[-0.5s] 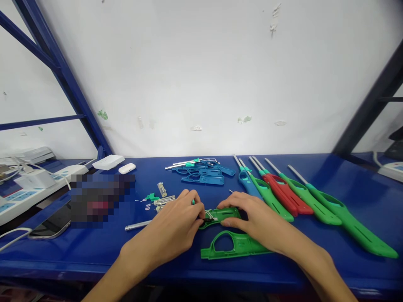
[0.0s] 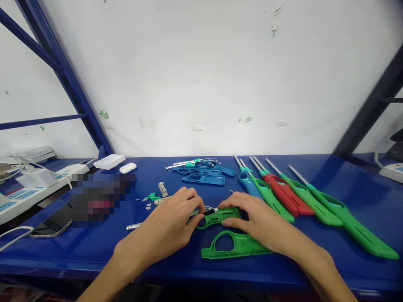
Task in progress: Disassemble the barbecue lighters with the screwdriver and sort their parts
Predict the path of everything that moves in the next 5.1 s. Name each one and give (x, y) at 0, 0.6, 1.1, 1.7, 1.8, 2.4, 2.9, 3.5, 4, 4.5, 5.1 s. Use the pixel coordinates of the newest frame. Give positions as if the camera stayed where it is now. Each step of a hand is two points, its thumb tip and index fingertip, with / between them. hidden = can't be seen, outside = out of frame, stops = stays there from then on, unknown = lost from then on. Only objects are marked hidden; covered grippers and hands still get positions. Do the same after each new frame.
green lighter shell half (inner side up): (216, 218) (211, 217) (211, 214) (214, 208) (214, 208) (210, 198) (202, 186) (198, 186) stops
green lighter shell half (cover): (239, 246) (239, 246) (239, 246) (239, 244) (237, 243) (222, 212) (215, 201) (214, 197) stops
metal nozzle tube with teal collar and wires: (169, 218) (167, 219) (183, 194) (197, 173) (199, 173) (194, 176) stops
small teal trigger piece: (192, 198) (192, 198) (192, 198) (192, 198) (192, 198) (187, 192) (180, 191) (170, 189) stops
left hand: (197, 214)/(203, 216) (166, 220)/(174, 218) unknown
right hand: (221, 221)/(217, 210) (222, 220)/(218, 210) (223, 219)/(219, 208) (239, 240)/(239, 227) (242, 252)/(241, 238) (227, 218)/(228, 219) (223, 211)/(217, 206) (224, 203)/(218, 204) stops

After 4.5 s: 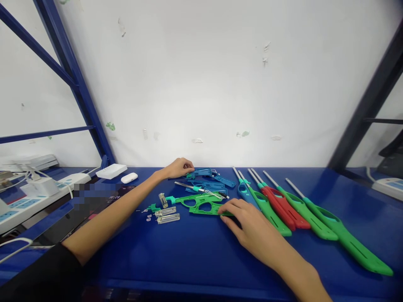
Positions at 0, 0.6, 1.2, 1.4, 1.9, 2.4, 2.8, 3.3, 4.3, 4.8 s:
green lighter shell half (inner side up): (199, 198) (199, 198) (199, 198) (199, 198) (197, 197) (205, 195) (202, 186) (191, 188) stops
green lighter shell half (cover): (213, 209) (214, 209) (213, 209) (213, 209) (213, 206) (218, 204) (211, 192) stops
metal nozzle tube with teal collar and wires: (195, 188) (195, 188) (195, 188) (195, 188) (194, 189) (202, 187) (199, 177) (192, 181) stops
blue barbecue lighter: (244, 190) (244, 190) (244, 190) (244, 190) (244, 190) (244, 190) (244, 190) (244, 190) (241, 192) (225, 213)
left hand: (195, 173)/(196, 168) (194, 174)/(195, 169) (170, 194)/(173, 190) (169, 195)/(172, 191) (186, 190)/(186, 186) (201, 204)/(203, 192) (200, 193)/(200, 184) (185, 180)/(184, 175) (189, 184)/(187, 178) unknown
right hand: (224, 216)/(219, 217) (225, 216)/(218, 217) (224, 216)/(218, 216) (224, 217)/(218, 216) (223, 216)/(216, 214) (234, 205)/(223, 198) (248, 204)/(253, 206) (233, 207)/(237, 214) (246, 201)/(255, 200) unknown

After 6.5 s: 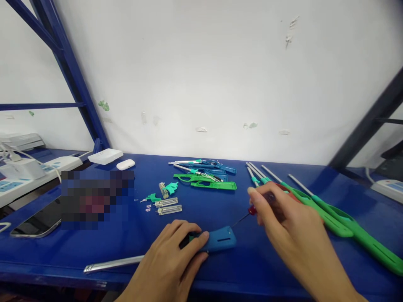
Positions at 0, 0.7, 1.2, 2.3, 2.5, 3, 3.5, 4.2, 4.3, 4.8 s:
screwdriver with red and purple handle: (253, 211) (258, 211) (250, 223) (242, 209) (241, 205) (244, 208) (246, 207) (246, 208) stops
right hand: (250, 192)/(255, 206) (254, 193)/(260, 209) (248, 214)/(249, 226) (244, 198)/(233, 189) (235, 202)/(234, 194) (240, 199)/(240, 189) (251, 197)/(242, 184) (243, 202)/(241, 197) (244, 204)/(233, 189) (245, 205)/(237, 183)

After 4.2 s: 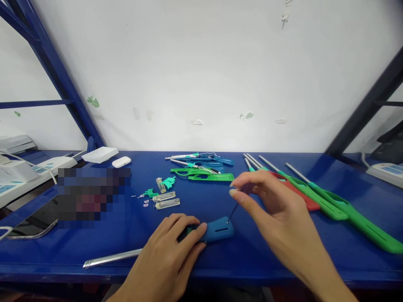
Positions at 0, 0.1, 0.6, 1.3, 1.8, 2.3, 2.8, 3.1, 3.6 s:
screwdriver with red and purple handle: (241, 198) (241, 200) (242, 200) (252, 197) (248, 201) stops
right hand: (237, 192)/(235, 187) (238, 194)/(227, 179) (240, 194)/(231, 173) (238, 184)/(239, 172) (222, 212)/(230, 227) (228, 216)/(227, 219) (249, 233)/(224, 216) (256, 232)/(225, 222) (250, 229)/(229, 223)

